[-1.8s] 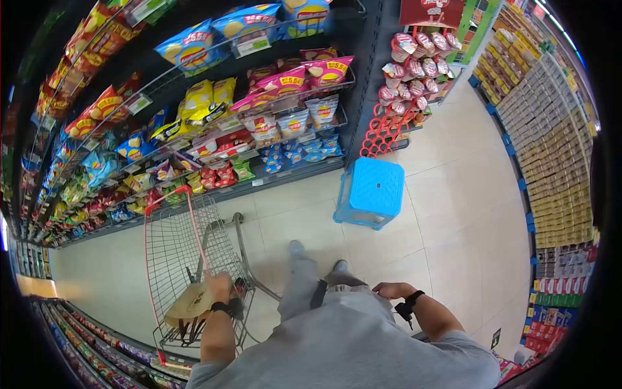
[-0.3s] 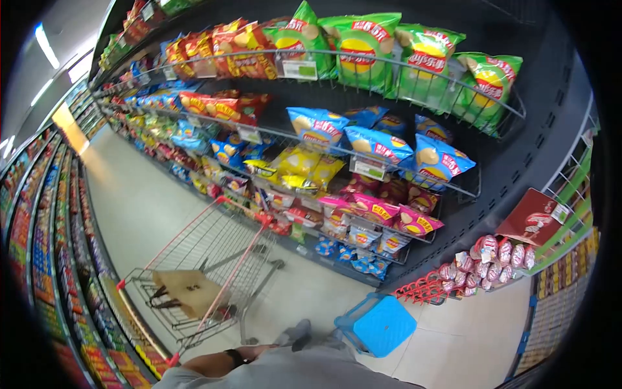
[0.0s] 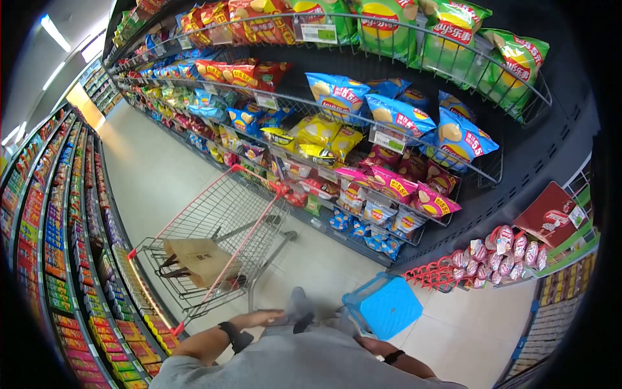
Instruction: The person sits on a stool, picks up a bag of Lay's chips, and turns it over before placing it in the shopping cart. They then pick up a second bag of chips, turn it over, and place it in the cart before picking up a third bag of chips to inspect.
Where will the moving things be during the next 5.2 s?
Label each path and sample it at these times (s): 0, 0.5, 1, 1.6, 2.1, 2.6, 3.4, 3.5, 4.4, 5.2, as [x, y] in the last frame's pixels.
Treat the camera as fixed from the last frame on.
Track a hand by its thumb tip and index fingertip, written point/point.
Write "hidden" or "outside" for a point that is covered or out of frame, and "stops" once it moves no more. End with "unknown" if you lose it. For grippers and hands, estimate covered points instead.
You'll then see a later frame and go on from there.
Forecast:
blue plastic stool: [385, 305] [385, 305] [385, 305] [385, 305] [386, 304] [356, 294] [325, 284] stops
wire shopping cart with red trim: [214, 243] [208, 229] [218, 230] [229, 228] stops
left hand: [282, 311]/[283, 312] [240, 258]/[240, 246] [248, 247]/[247, 232] [180, 286]/[266, 297] [357, 254]/[407, 264] [344, 281]/[344, 268] [290, 282]/[287, 278] [285, 287]/[278, 285] [279, 293]/[276, 292] [297, 269]/[297, 267]
right hand: [353, 339]/[349, 344] [338, 315]/[341, 314] [324, 338]/[331, 338] [384, 329]/[403, 326] [413, 306]/[428, 307] [379, 304]/[391, 297] [361, 292]/[359, 297] [369, 303]/[375, 308] [366, 305]/[372, 304] [350, 279]/[352, 278]

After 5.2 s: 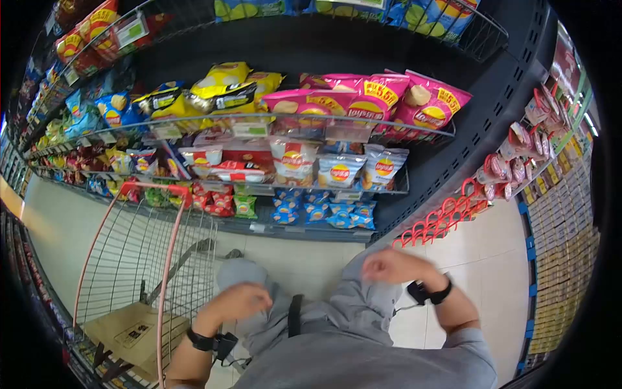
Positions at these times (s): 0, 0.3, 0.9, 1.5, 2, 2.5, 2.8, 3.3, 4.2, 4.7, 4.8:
blue and white striped Lay's bag: [339, 170] [339, 170] [339, 170] [339, 170] [340, 172] [342, 179] [329, 207] [323, 221] [321, 232] stops

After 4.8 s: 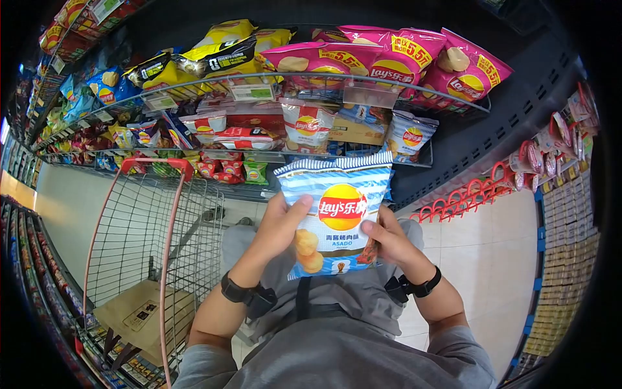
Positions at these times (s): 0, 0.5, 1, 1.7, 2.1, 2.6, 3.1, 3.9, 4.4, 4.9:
blue and white striped Lay's bag: [337, 217] [336, 222] [331, 189] [325, 219] [329, 216] [328, 216] [335, 226] [335, 200] [334, 201] [325, 184]
left hand: [309, 198]/[315, 188] [306, 210]/[310, 192] [332, 231]/[304, 183] [308, 233]/[305, 200] [320, 245]/[311, 199] [320, 239]/[313, 206] [324, 244]/[318, 217] [316, 207]/[310, 188] [318, 210]/[315, 198] [301, 206]/[281, 176]
right hand: [362, 223]/[352, 205] [359, 223]/[353, 205] [343, 235]/[355, 185] [365, 239]/[355, 193] [357, 223]/[350, 203] [357, 227]/[352, 204] [373, 216]/[365, 206] [358, 202]/[348, 199] [353, 206]/[346, 196] [340, 199]/[341, 178]

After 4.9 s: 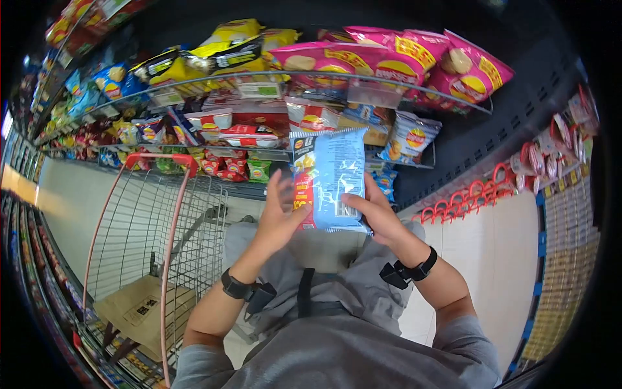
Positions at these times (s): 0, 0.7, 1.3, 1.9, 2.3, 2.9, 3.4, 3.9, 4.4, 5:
wire shopping cart with red trim: [155, 253] [155, 253] [155, 253] [155, 253] [155, 253] [155, 253] [155, 253] [128, 261] [125, 202] [115, 210]
blue and white striped Lay's bag: [328, 182] [153, 183] [169, 212] [191, 218] stops
red and white Lay's bag: [311, 116] [311, 116] [311, 116] [311, 116] [312, 122] [313, 151] [289, 223] [311, 242] [325, 279] [288, 281]
left hand: [305, 203]/[285, 172] [123, 196]/[133, 195] [142, 221]/[138, 225] [255, 151]/[252, 136] [304, 122]/[288, 104] [292, 162]/[285, 140] [238, 225]/[224, 200] [168, 253]/[161, 252] [147, 240]/[143, 237] [131, 255]/[127, 253]
right hand: [344, 196]/[345, 175] [150, 213]/[149, 189] [152, 222]/[155, 213] [289, 154]/[293, 143] [330, 125]/[346, 111] [352, 150]/[349, 136] [309, 240]/[303, 202] [313, 224]/[309, 233] [317, 267]/[318, 274] [280, 264]/[284, 277]

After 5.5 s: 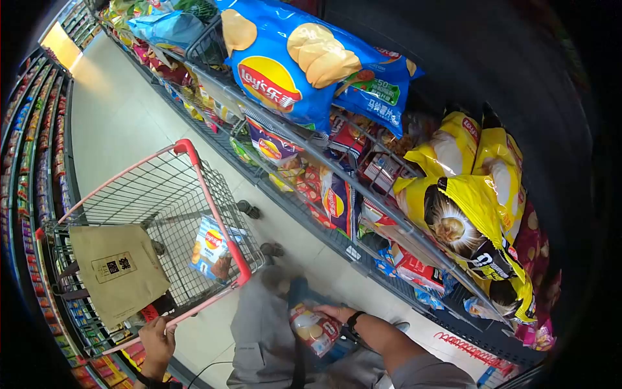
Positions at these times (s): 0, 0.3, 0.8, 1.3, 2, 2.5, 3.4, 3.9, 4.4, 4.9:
blue plastic stool: [313, 311] [313, 315] hidden hidden hidden hidden hidden [335, 330] stops
wire shopping cart with red trim: [155, 238] [160, 235] [159, 239] [161, 254] stops
red and white Lay's bag: [315, 329] [314, 331] [365, 320] [395, 371] outside outside outside outside [423, 386] [424, 388]
left hand: [176, 326]/[169, 324] [177, 315]/[170, 314] [178, 297]/[172, 302] [290, 348]/[291, 321] [395, 376]/[407, 352] [390, 358]/[396, 329] [376, 354]/[385, 324] [383, 352]/[391, 308] [384, 322]/[384, 303] [384, 321]/[384, 303]
right hand: [314, 309]/[309, 321] [315, 312]/[310, 322] [374, 309]/[363, 303] [407, 354]/[401, 339] [399, 382]/[415, 359] [413, 361]/[413, 338] [419, 378]/[446, 346] [421, 355]/[426, 333] [408, 358]/[406, 332] [407, 354]/[405, 331]

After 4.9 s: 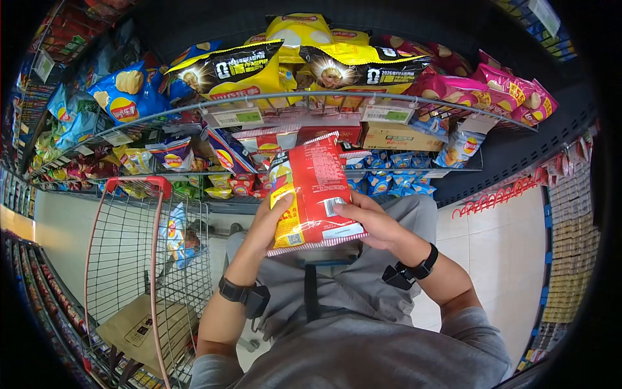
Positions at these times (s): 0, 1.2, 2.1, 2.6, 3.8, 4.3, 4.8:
red and white Lay's bag: [311, 195] [198, 193] [120, 255] [144, 258] [181, 278] stops
left hand: [289, 195]/[294, 189] [207, 241]/[176, 204] [110, 258]/[114, 259] [137, 271]/[129, 252] [310, 235]/[320, 221] [362, 259]/[369, 255] [405, 206]/[409, 204]
right hand: [336, 207]/[325, 194] [225, 251]/[214, 190] [149, 276]/[136, 263] [339, 367]/[343, 366] unknown

